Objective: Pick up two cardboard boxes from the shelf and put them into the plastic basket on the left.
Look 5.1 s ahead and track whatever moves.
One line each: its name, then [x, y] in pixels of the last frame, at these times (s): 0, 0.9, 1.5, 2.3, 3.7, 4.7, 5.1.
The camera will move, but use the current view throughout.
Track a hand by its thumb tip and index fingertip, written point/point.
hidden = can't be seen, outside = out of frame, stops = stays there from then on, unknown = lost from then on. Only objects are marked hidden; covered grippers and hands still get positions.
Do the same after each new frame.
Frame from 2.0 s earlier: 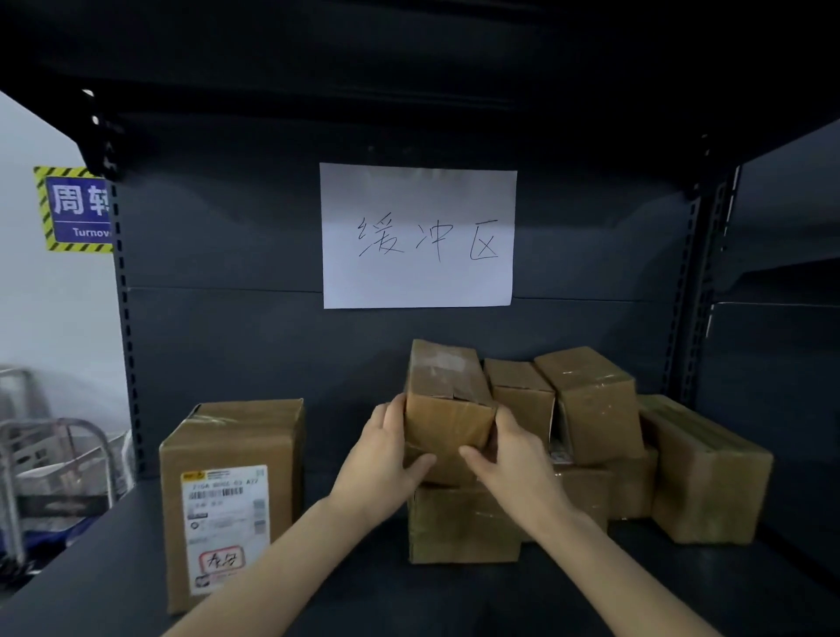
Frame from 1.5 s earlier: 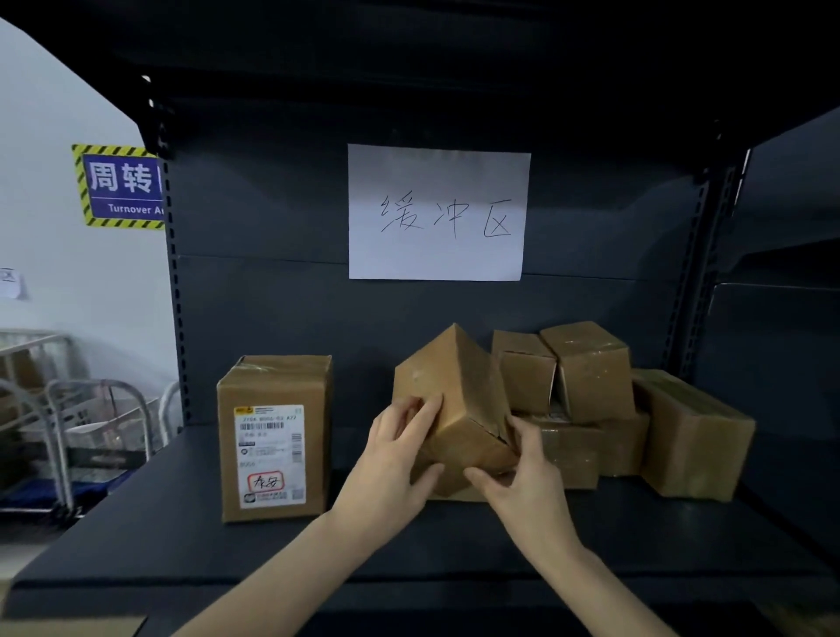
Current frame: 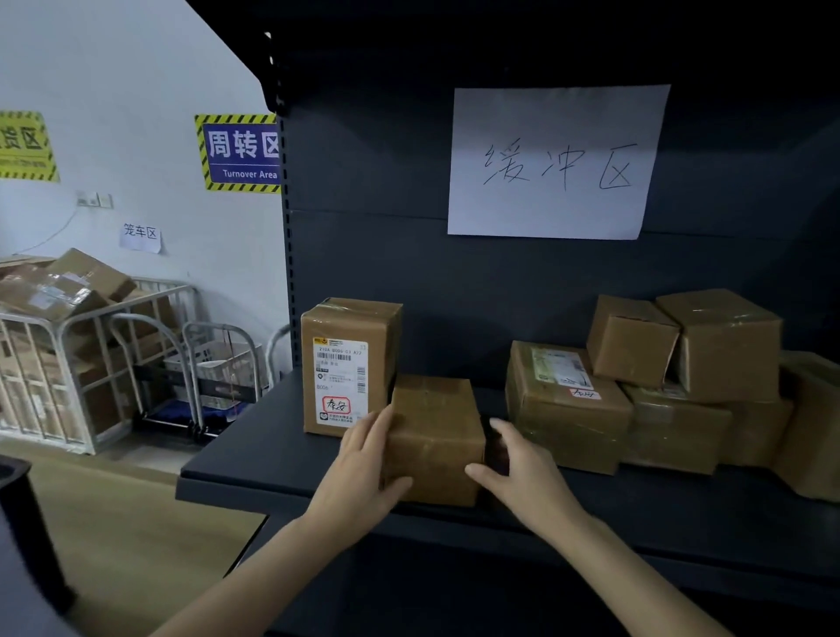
small cardboard box with blue-topped label: [433, 437] [456, 429] [456, 429] [456, 391] [453, 399] stops
small cardboard box with yellow-logo label: [631, 340] [631, 340] [631, 340] [631, 340] [631, 340] [611, 333] [583, 340]
left hand: [414, 472]/[396, 397] [456, 439]/[470, 395] [447, 443]/[446, 379] [441, 465]/[431, 396] [455, 435]/[416, 362] [620, 343]/[610, 296] [591, 362]/[565, 325]
right hand: [464, 460]/[486, 409] [481, 474]/[484, 460] [489, 438]/[501, 391] [474, 455]/[485, 432] [537, 401]/[546, 374] [634, 377]/[636, 368] [613, 356]/[618, 343]

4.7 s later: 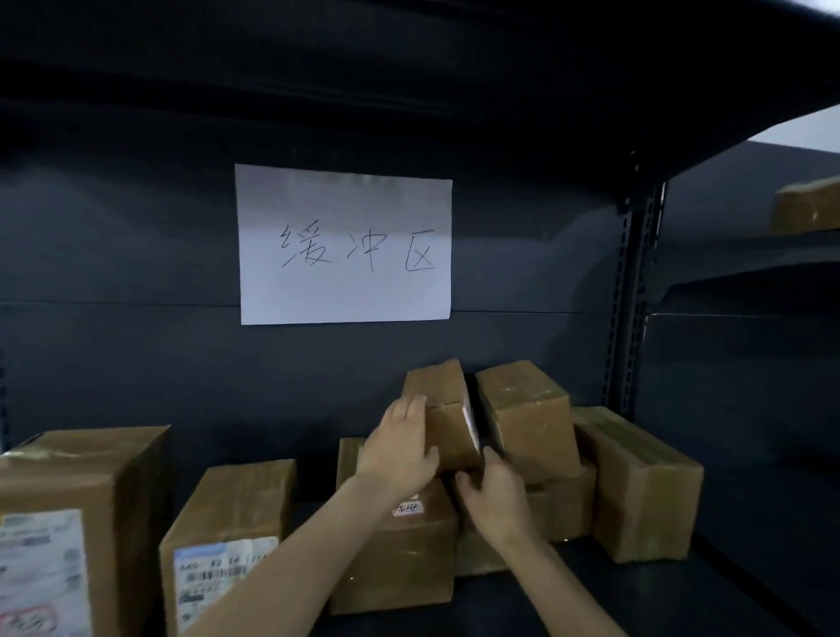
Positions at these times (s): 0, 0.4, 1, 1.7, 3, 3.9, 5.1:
small cardboard box with blue-topped label: [230, 545] [230, 545] [230, 545] [230, 545] [219, 586] outside hidden
small cardboard box with yellow-logo label: [441, 414] [414, 427] [424, 464] [401, 572] [339, 603] outside hidden
left hand: [437, 437]/[424, 384] [411, 464]/[384, 421] [391, 524]/[377, 480] outside/[347, 594] outside/[197, 596] outside unknown
right hand: [457, 472]/[459, 460] [432, 455]/[438, 435] [443, 540]/[456, 513] outside/[431, 571] outside/[369, 592] outside unknown

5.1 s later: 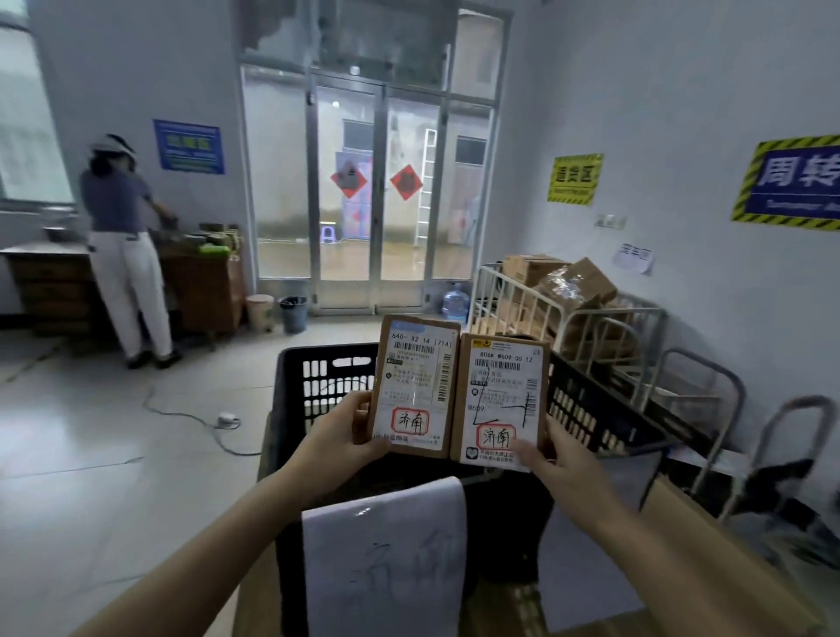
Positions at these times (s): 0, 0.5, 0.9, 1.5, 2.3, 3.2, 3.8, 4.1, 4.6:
small cardboard box with blue-topped label: [416, 385] [350, 362] [344, 377] [319, 390] [310, 418] [319, 408] [314, 395] hidden hidden
small cardboard box with yellow-logo label: [501, 401] [415, 363] [392, 377] [360, 391] [348, 397] [358, 394] [347, 384] [326, 388] [318, 387]
left hand: [393, 441]/[387, 399] [341, 403]/[333, 375] [347, 408]/[334, 393] [315, 414]/[302, 404] [308, 439]/[297, 437] [331, 425]/[316, 402] [337, 410]/[330, 389] [315, 418]/[304, 383] [310, 422]/[295, 386]
right hand: [509, 437]/[508, 412] [426, 382]/[422, 370] [402, 388]/[398, 383] [369, 404]/[363, 401] [356, 403]/[356, 406] [373, 400]/[368, 403] [354, 408]/[356, 394] [335, 413]/[335, 395] [330, 411]/[327, 391]

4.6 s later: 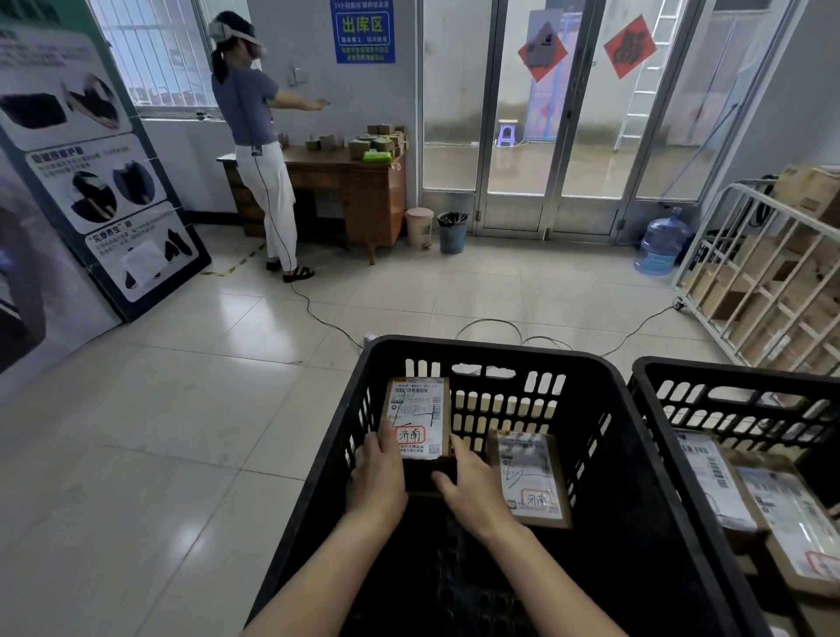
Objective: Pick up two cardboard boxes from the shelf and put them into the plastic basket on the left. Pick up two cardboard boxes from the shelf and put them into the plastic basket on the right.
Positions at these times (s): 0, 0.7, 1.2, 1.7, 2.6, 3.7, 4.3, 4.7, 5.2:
left hand: [396, 477]/[384, 407] [387, 495]/[383, 424] [411, 543]/[407, 445] outside/[473, 545] unknown
right hand: [431, 469]/[434, 426] [439, 488]/[431, 429] [468, 551]/[482, 458] outside unknown

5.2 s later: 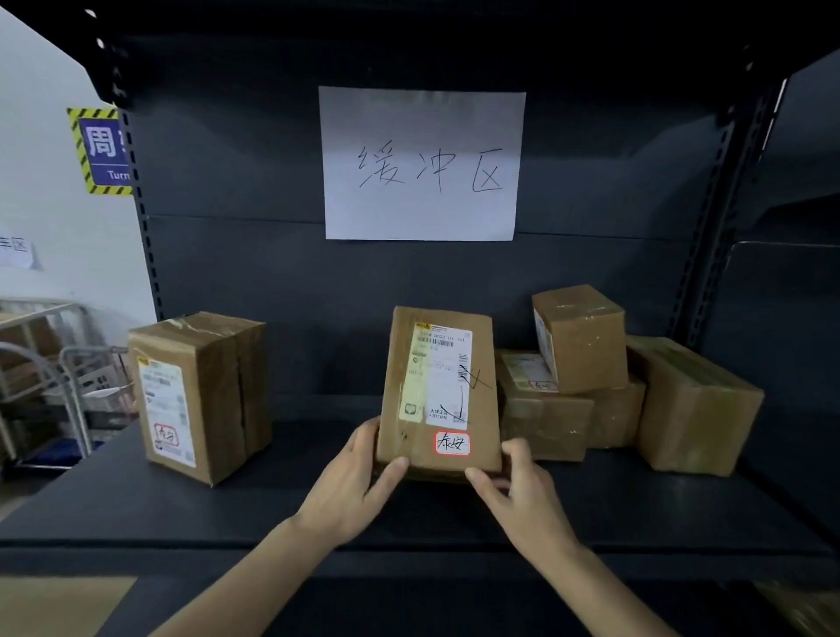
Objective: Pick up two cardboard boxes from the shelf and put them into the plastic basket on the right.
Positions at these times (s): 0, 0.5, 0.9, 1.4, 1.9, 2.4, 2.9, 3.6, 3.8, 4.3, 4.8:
medium cardboard box with white label: [199, 397] [199, 397] [199, 397] [199, 397] [206, 397] [229, 390] [233, 385] [189, 399] [133, 413] outside outside
large taped cardboard box with pen-marked label: [440, 391] [442, 418] [434, 417] [363, 395] [362, 390] [363, 387] [359, 384] [334, 378] [302, 382] [142, 420] outside
left hand: [414, 460]/[394, 409] [395, 503]/[380, 487] [372, 510]/[367, 484] [223, 469]/[219, 458] [174, 454]/[160, 423] [196, 458]/[201, 413] [206, 451]/[210, 411] [163, 471]/[167, 435] [105, 495]/[109, 450] outside outside
right hand: [465, 470]/[487, 453] [476, 514]/[499, 499] [459, 506]/[472, 467] [370, 465]/[388, 425] [348, 457]/[375, 416] [349, 455]/[369, 406] [355, 445]/[365, 403] [345, 426]/[348, 394] [318, 436]/[317, 407] [174, 480]/[168, 461] outside

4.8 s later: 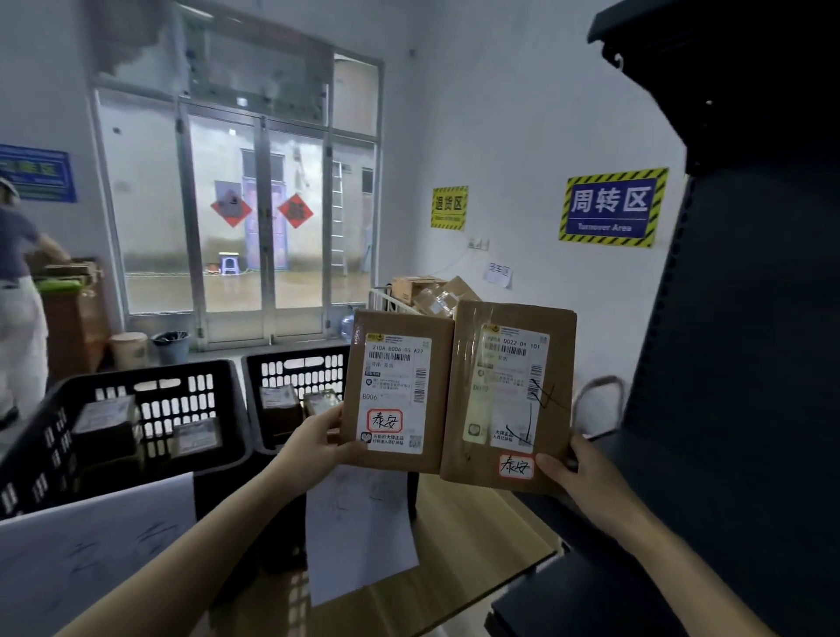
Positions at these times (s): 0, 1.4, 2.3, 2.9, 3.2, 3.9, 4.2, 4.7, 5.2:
medium cardboard box with white label: [396, 390] [299, 385] [300, 429] [297, 431] [296, 432] [297, 431] [297, 428] [293, 421] [293, 421]
large taped cardboard box with pen-marked label: [509, 397] [360, 380] [356, 416] [352, 417] stops
left hand: [367, 447]/[376, 414] [288, 408]/[280, 403] [284, 449]/[280, 450] [285, 450]/[262, 441] [291, 448]/[263, 438] [304, 453]/[287, 424] [306, 448]/[289, 422] [317, 424]/[310, 401] [326, 438]/[331, 405]
right hand: [536, 452]/[532, 429] [374, 385]/[375, 392] [369, 421]/[372, 427] [371, 420]/[371, 425] [368, 417]/[371, 424] [355, 430]/[350, 407] [355, 425]/[352, 408] [360, 411]/[366, 395] [374, 431]/[389, 410]

